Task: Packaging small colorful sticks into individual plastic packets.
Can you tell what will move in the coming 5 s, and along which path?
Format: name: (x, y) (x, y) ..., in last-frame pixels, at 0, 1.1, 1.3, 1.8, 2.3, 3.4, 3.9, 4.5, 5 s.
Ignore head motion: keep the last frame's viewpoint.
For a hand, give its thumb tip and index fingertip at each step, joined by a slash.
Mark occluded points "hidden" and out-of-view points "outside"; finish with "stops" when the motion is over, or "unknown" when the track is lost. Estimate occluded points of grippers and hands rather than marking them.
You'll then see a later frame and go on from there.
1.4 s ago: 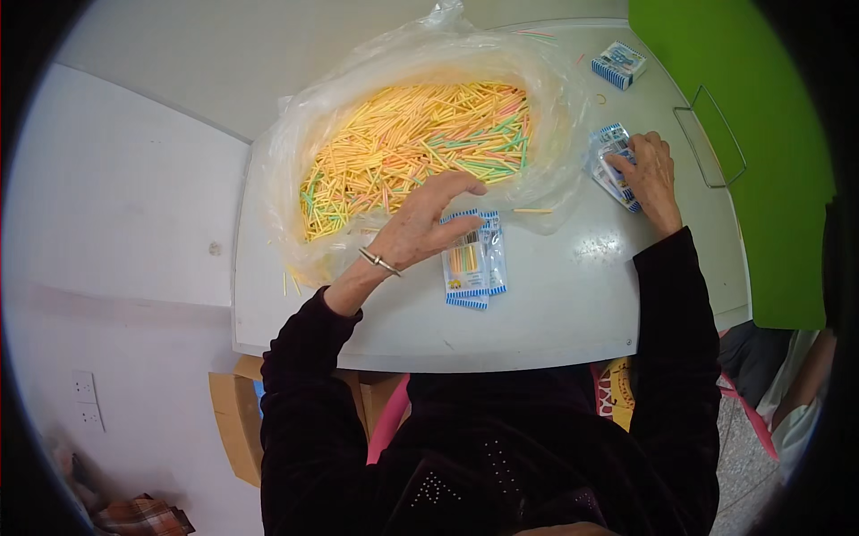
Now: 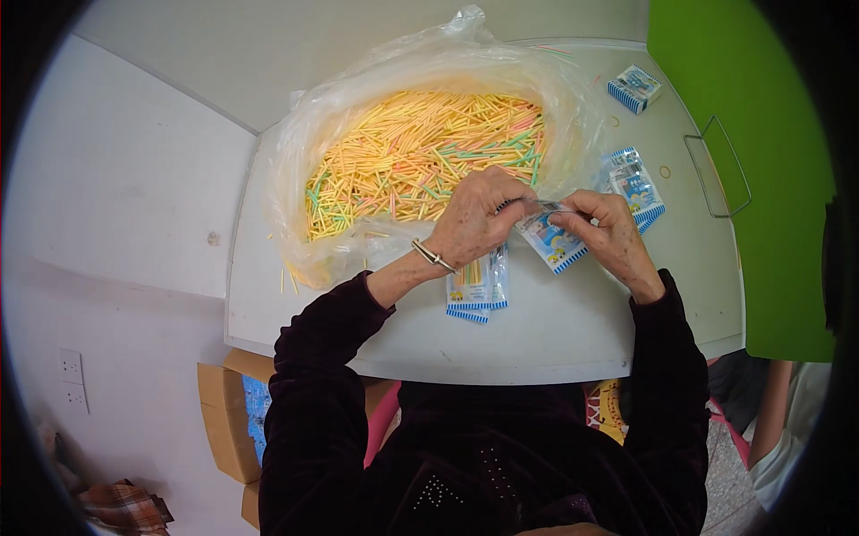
blue and clear plastic packet: (553, 236) (599, 164) (601, 161) (549, 107) (529, 98) (526, 91) (515, 92) (534, 93) (550, 171)
bunch of colorful sticks: hidden hidden hidden (447, 81) (480, 102) (482, 111) (486, 109) (477, 124) (476, 100)
left hand: (526, 211)/(530, 203) (483, 133)/(485, 125) (477, 125)/(475, 116) (460, 80)/(466, 86) (499, 95)/(491, 91) (486, 94)/(491, 95) (508, 116)/(512, 100) (477, 94)/(483, 98) (463, 69)/(480, 78)
right hand: (558, 219)/(564, 224) (614, 163)/(625, 189) (611, 162)/(623, 188) (550, 115)/(536, 119) (525, 101)/(510, 97) (525, 97)/(513, 93) (515, 95)/(504, 90) (547, 92)/(536, 87) (559, 169)/(553, 180)

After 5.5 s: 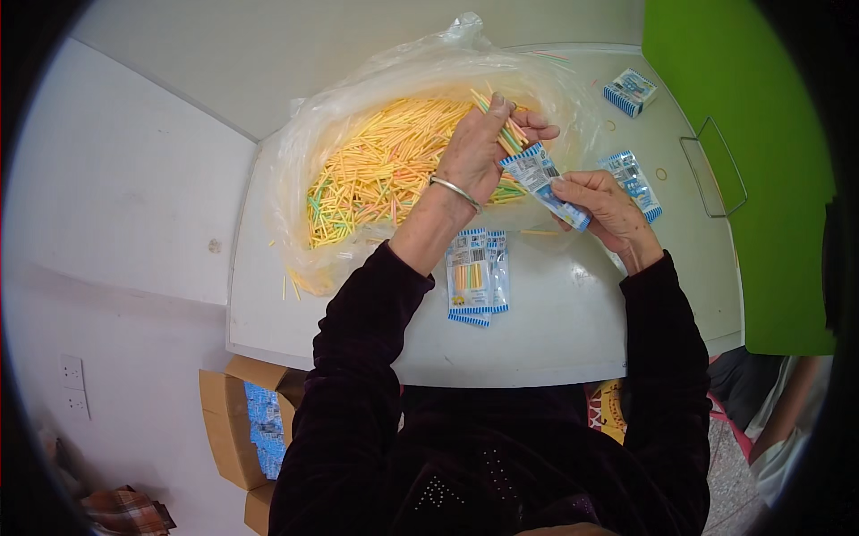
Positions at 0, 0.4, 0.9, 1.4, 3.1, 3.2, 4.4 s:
blue and clear plastic packet: (546, 186) (547, 189) (551, 192) (549, 182) (583, 153) (582, 154) (548, 193)
bunch of colorful sticks: (502, 127) (504, 131) (520, 143) (545, 175) (583, 161) (580, 162) (550, 198)
left hand: (498, 93)/(525, 112) (502, 101)/(538, 125) (531, 132)/(541, 132) (548, 162)/(526, 117) (491, 178)/(493, 171) (493, 179)/(494, 173) (490, 103)/(490, 105)
right hand: (556, 179)/(549, 194) (556, 185)/(548, 200) (559, 183)/(544, 186) (565, 169)/(547, 162) (585, 163)/(572, 162) (582, 165)/(570, 161) (555, 199)/(546, 202)

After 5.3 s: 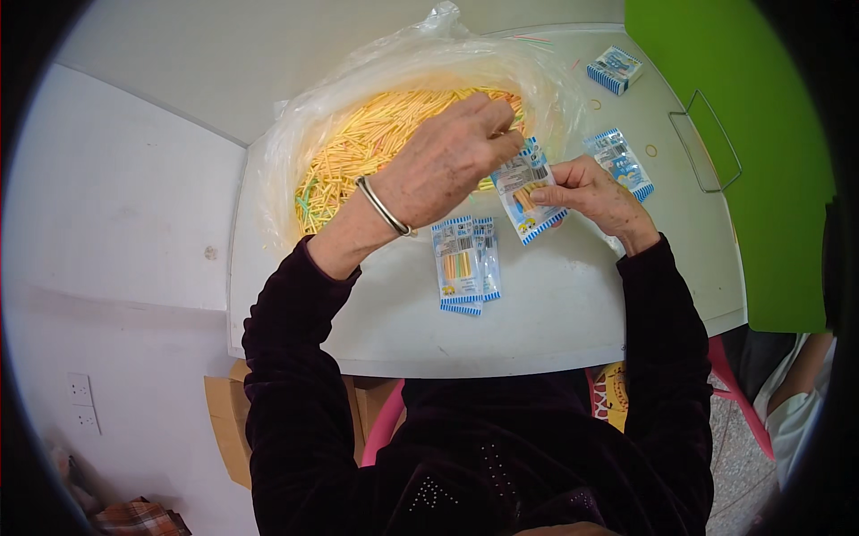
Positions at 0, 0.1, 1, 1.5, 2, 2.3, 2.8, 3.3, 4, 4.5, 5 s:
blue and clear plastic packet: (529, 190) (530, 192) (466, 266) stops
blue and clear plastic packet: (620, 165) (620, 165) (620, 165) (618, 160) (584, 149) (524, 188) (511, 200) (585, 125) (590, 124) (506, 84) (470, 88)
bunch of colorful sticks: (530, 196) (530, 196) (463, 275) stops
left hand: (487, 153)/(506, 141) (498, 158)/(524, 141) (458, 242)/(471, 211) (495, 217)/(504, 183) (559, 144)/(550, 115) (527, 166)/(524, 162) (509, 177)/(508, 177) (501, 127)/(492, 116) (492, 114)/(485, 109) (444, 77)/(465, 85) (468, 94)/(471, 91)
right hand: (533, 195)/(525, 196) (533, 194)/(525, 195) (617, 160)/(637, 158) (635, 148)/(640, 148) (623, 134)/(624, 115) (553, 188)/(559, 179) (536, 196)/(553, 201) (611, 133)/(613, 152) (602, 133)/(605, 154) (516, 98)/(501, 95) (511, 93)/(499, 86)

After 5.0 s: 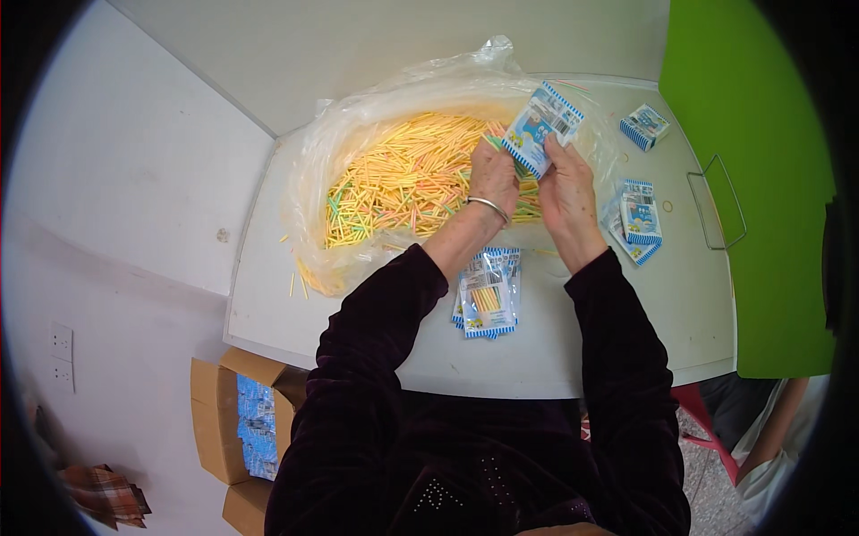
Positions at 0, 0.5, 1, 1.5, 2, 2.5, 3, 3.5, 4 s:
blue and clear plastic packet: (542, 129) (565, 182) (553, 209) (557, 218) (558, 221) (553, 213) (549, 214) (544, 226) (543, 231)
bunch of colorful sticks: (501, 143) (489, 146) (503, 122) (527, 145) (528, 160) (540, 169) (548, 224) (546, 234) (546, 238)
left hand: (517, 130)/(519, 127) (502, 132)/(512, 138) (498, 85)/(520, 107) (531, 108)/(559, 142) (535, 138)/(559, 159) (560, 204)/(547, 142) (546, 209)/(545, 167) (543, 217)/(550, 180) (543, 233)/(549, 184)
right hand: (557, 136)/(546, 128) (580, 183)/(569, 182) (568, 204)/(556, 211) (570, 214)/(559, 225) (572, 216)/(557, 224) (570, 215)/(553, 203) (568, 214)/(548, 208) (553, 234)/(542, 226) (543, 252)/(537, 246)

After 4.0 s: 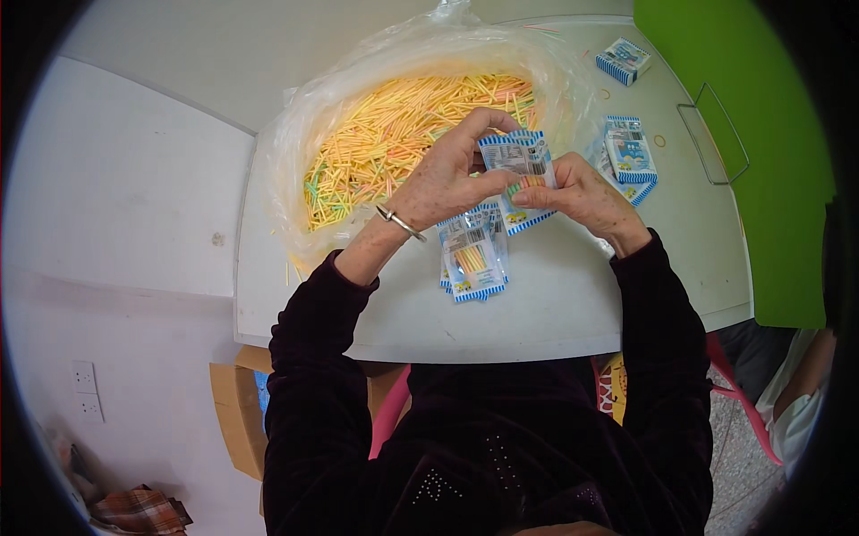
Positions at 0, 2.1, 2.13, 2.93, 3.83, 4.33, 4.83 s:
blue and clear plastic packet: (521, 181) (442, 282) stops
blue and clear plastic packet: (629, 150) (552, 159) (558, 149) (587, 123) (529, 81) (517, 75) (530, 124)
bunch of colorful sticks: (525, 188) (441, 287) stops
bunch of colorful sticks: hidden hidden hidden hidden (479, 103) (478, 100) (448, 90)
left hand: (515, 182)/(514, 129) (503, 132)/(503, 126) (498, 125)/(497, 117) (490, 113)/(485, 105) (488, 89)/(495, 87) (495, 93)/(496, 81) (450, 68)/(457, 76)
right hand: (519, 202)/(514, 197) (561, 161)/(572, 176) (570, 150)/(582, 167) (604, 121)/(610, 145) (524, 88)/(508, 89) (518, 81)/(504, 77) (544, 118)/(537, 125)

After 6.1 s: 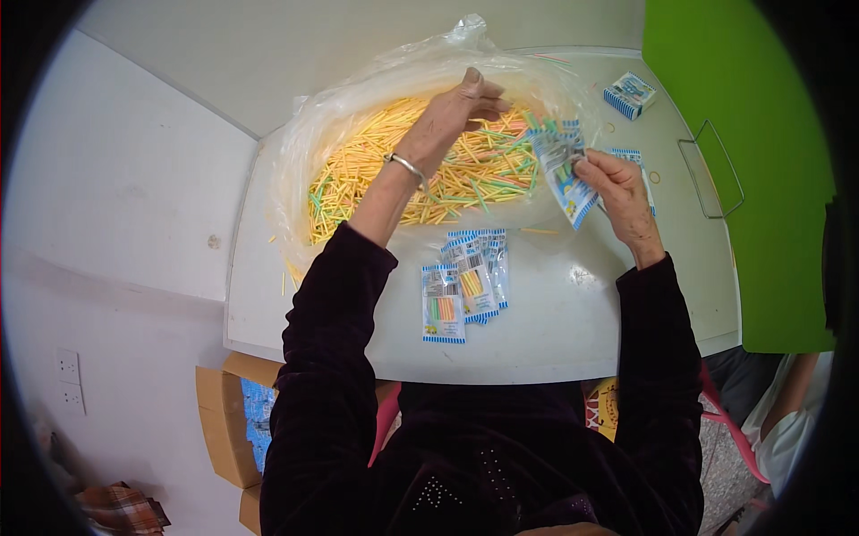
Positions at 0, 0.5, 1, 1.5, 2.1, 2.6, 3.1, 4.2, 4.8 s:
blue and clear plastic packet: (564, 173) (584, 154) (569, 162) (558, 173) (550, 179) (548, 182) (549, 174) (532, 188) (443, 293)
bunch of colorful sticks: (561, 163) (580, 146) (567, 158) (556, 173) (548, 182) (547, 185) (549, 180) (533, 197) (443, 296)
small bunch of green and orange sticks: hidden hidden (471, 129) (514, 90) (536, 115) (515, 109) (548, 174) (533, 195) (443, 294)
left hand: (490, 95)/(502, 101) (482, 159)/(481, 155) (479, 123)/(474, 123) (500, 57)/(496, 48) (541, 93)/(537, 84) (486, 49)/(479, 46) (543, 134)/(549, 122) (541, 177)/(543, 148) (451, 275)/(454, 235)
right hand: (577, 169)/(565, 165) (599, 154)/(585, 148) (584, 160)/(574, 163) (571, 169)/(562, 168) (565, 172)/(556, 177) (564, 180)/(553, 177) (568, 174)/(553, 164) (562, 189)/(549, 186) (627, 175)/(648, 174)

